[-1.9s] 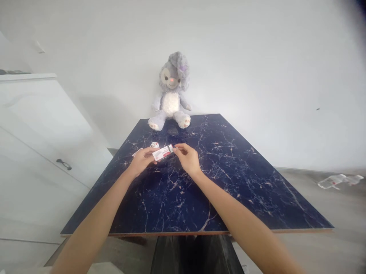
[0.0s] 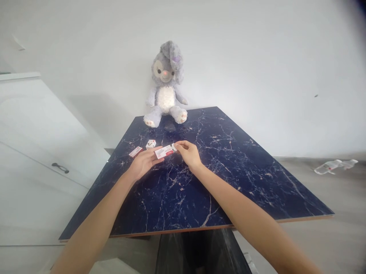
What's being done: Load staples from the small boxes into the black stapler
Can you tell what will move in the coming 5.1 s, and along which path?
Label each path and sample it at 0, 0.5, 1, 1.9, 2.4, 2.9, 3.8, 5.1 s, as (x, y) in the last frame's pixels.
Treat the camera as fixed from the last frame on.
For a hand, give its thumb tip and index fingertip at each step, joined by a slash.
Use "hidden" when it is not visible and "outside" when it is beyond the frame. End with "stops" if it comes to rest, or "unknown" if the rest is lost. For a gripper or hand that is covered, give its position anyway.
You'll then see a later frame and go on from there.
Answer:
red and white staple box: (164, 151) (163, 151) (131, 143) hidden hidden hidden hidden hidden
red and white staple box: (136, 151) (136, 151) (136, 151) (136, 151) (136, 151) (143, 151) (146, 156) hidden
left hand: (156, 153)/(162, 148) (162, 159)/(163, 147) (139, 144)/(132, 136) (147, 161)/(149, 150) (155, 152)/(154, 147) (149, 152)/(147, 145) unknown
right hand: (176, 144)/(175, 145) (170, 150)/(168, 147) (174, 151)/(178, 138) (169, 156)/(171, 138) (164, 159)/(164, 140) (164, 159)/(165, 142) (163, 162)/(162, 145) (158, 167)/(157, 150)

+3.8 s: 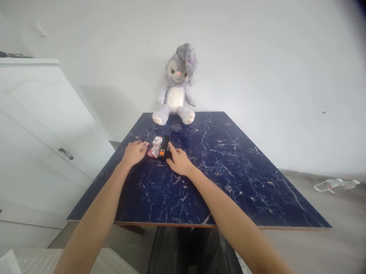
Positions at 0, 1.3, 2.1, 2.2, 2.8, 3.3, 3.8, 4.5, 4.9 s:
black stapler with orange tip: (165, 148) (160, 151) (161, 151) (161, 151) (161, 151) (161, 146) (182, 155) (190, 150) (191, 150)
red and white staple box: (153, 152) hidden hidden hidden (174, 161) (183, 164) stops
red and white staple box with barcode: hidden hidden (149, 150) (147, 143) (199, 178) stops
small white printed box: (157, 141) (157, 141) (157, 141) (157, 141) (157, 141) (157, 141) (157, 141) (171, 151) (174, 164)
right hand: (169, 160)/(169, 143) (164, 164)/(164, 147) (172, 156)/(174, 142) (174, 153)/(177, 141) (190, 139)/(184, 142) (178, 148)/(176, 146) (197, 150)/(190, 145) (195, 153)/(196, 149) (190, 159)/(184, 155)

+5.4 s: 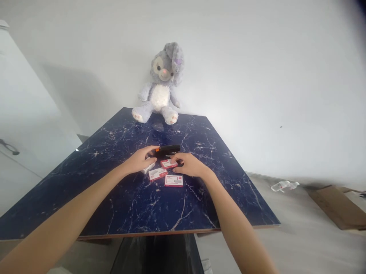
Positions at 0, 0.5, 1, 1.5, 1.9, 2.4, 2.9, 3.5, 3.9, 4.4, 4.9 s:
black stapler with orange tip: (168, 151) (167, 154) (167, 154) (168, 155) (167, 153) hidden hidden (164, 161) stops
red and white staple box: (157, 174) (157, 174) (157, 174) (157, 174) (157, 174) (157, 174) (157, 174) (157, 174) (157, 174) (158, 176) (166, 161)
red and white staple box: (169, 163) (172, 167) (172, 167) (171, 167) (177, 160) (170, 154) (161, 152) (166, 151) (172, 155) (175, 155) (179, 160)
left hand: (157, 158)/(159, 148) (158, 159)/(159, 152) (156, 154)/(156, 151) (157, 155)/(157, 151) (157, 151)/(157, 148) (162, 154)/(166, 151) (156, 148)/(158, 148) (159, 151)/(162, 148) (165, 165)/(168, 155) (164, 169)/(166, 159) (163, 166)/(167, 159)
right hand: (175, 168)/(173, 164) (179, 159)/(179, 153) (178, 160)/(177, 153) (177, 166)/(181, 164) (181, 165)/(180, 159) (173, 162)/(172, 149) (174, 158)/(174, 149) (179, 150)/(182, 144) (179, 149)/(175, 147) (180, 150)/(179, 151) (168, 168)/(166, 157)

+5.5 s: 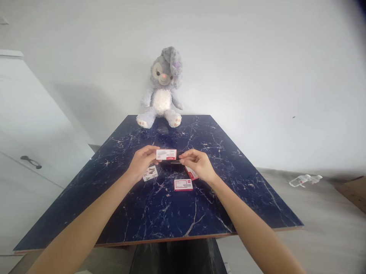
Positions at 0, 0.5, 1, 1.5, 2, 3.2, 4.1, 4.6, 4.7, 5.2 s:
black stapler with orange tip: (172, 164) (172, 164) (172, 164) (172, 164) (172, 164) (172, 164) (172, 164) (172, 164) (176, 157) (174, 159)
red and white staple box: (166, 155) (167, 157) (168, 157) (168, 159) (167, 156) (167, 154) (173, 159) (176, 176) stops
silver strip of staples: hidden hidden hidden hidden hidden (194, 142) (186, 148) (191, 149) (195, 147) (189, 158)
left hand: (161, 154)/(161, 151) (160, 152)/(160, 152) (161, 154)/(162, 154) (160, 153)/(161, 152) (159, 153)/(161, 152) (161, 156)/(165, 151) (165, 158)/(170, 154) (164, 160)/(168, 160) (162, 157)/(166, 156) (162, 160)/(167, 153)
right hand: (181, 161)/(181, 155) (182, 156)/(182, 155) (181, 163)/(178, 159) (181, 164)/(178, 160) (183, 160)/(181, 161) (194, 147)/(194, 149) (183, 157)/(184, 156) (188, 152)/(196, 157) (192, 149)/(202, 155) (189, 160)/(188, 158)

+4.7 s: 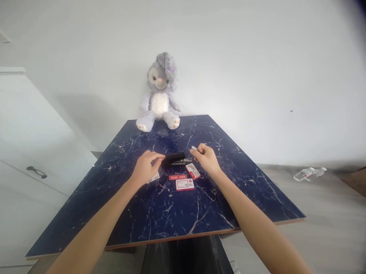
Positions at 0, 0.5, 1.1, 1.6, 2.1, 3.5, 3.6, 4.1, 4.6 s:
small white printed box: (153, 177) (153, 177) (153, 177) (153, 177) (153, 177) (153, 177) (153, 177) (156, 174) (158, 171)
silver strip of staples: (194, 148) (189, 160) (189, 160) (190, 160) (188, 161) (187, 160) (189, 160) hidden hidden
left hand: (162, 160)/(166, 159) (163, 163)/(167, 156) (163, 163)/(167, 156) (163, 163)/(166, 156) (163, 164)/(165, 156) (163, 164)/(166, 156) (163, 165)/(165, 156) (169, 169)/(170, 156) (163, 178)/(165, 168)
right hand: (191, 150)/(201, 155) (189, 161)/(188, 159) (192, 161)/(190, 160) (191, 163)/(189, 161) (193, 159)/(192, 157) (194, 160)/(191, 159) (197, 157)/(195, 153) (183, 163)/(185, 146) (195, 183)/(189, 168)

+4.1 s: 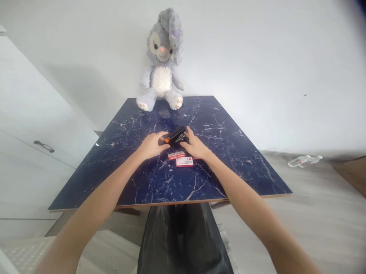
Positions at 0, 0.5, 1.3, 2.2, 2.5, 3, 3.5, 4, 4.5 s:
red and white staple box: (176, 155) (176, 155) (186, 161) (189, 168) (189, 174) (190, 171) (178, 164) (181, 162) (182, 162)
red and white staple box: (195, 150) (194, 150) hidden hidden hidden hidden hidden hidden (191, 140)
red and white staple box with barcode: (185, 161) (185, 161) (185, 161) (185, 161) (185, 161) (185, 159) (186, 158) (188, 154) hidden
small white printed box: (158, 151) (159, 147) (170, 144) stops
left hand: (170, 147)/(171, 135) (163, 155)/(166, 146) (184, 176)/(192, 164) (187, 167)/(188, 166) (189, 185)/(204, 168) (189, 177)/(201, 170) (181, 175)/(192, 159) (186, 173)/(190, 152) (188, 173)/(191, 153)
right hand: (184, 142)/(186, 125) (194, 160)/(189, 147) (188, 139)/(194, 139) (187, 141)/(193, 141) (187, 140)/(193, 140) (187, 141)/(192, 140) (186, 141)/(192, 141) (186, 141)/(192, 141) (184, 143)/(190, 138)

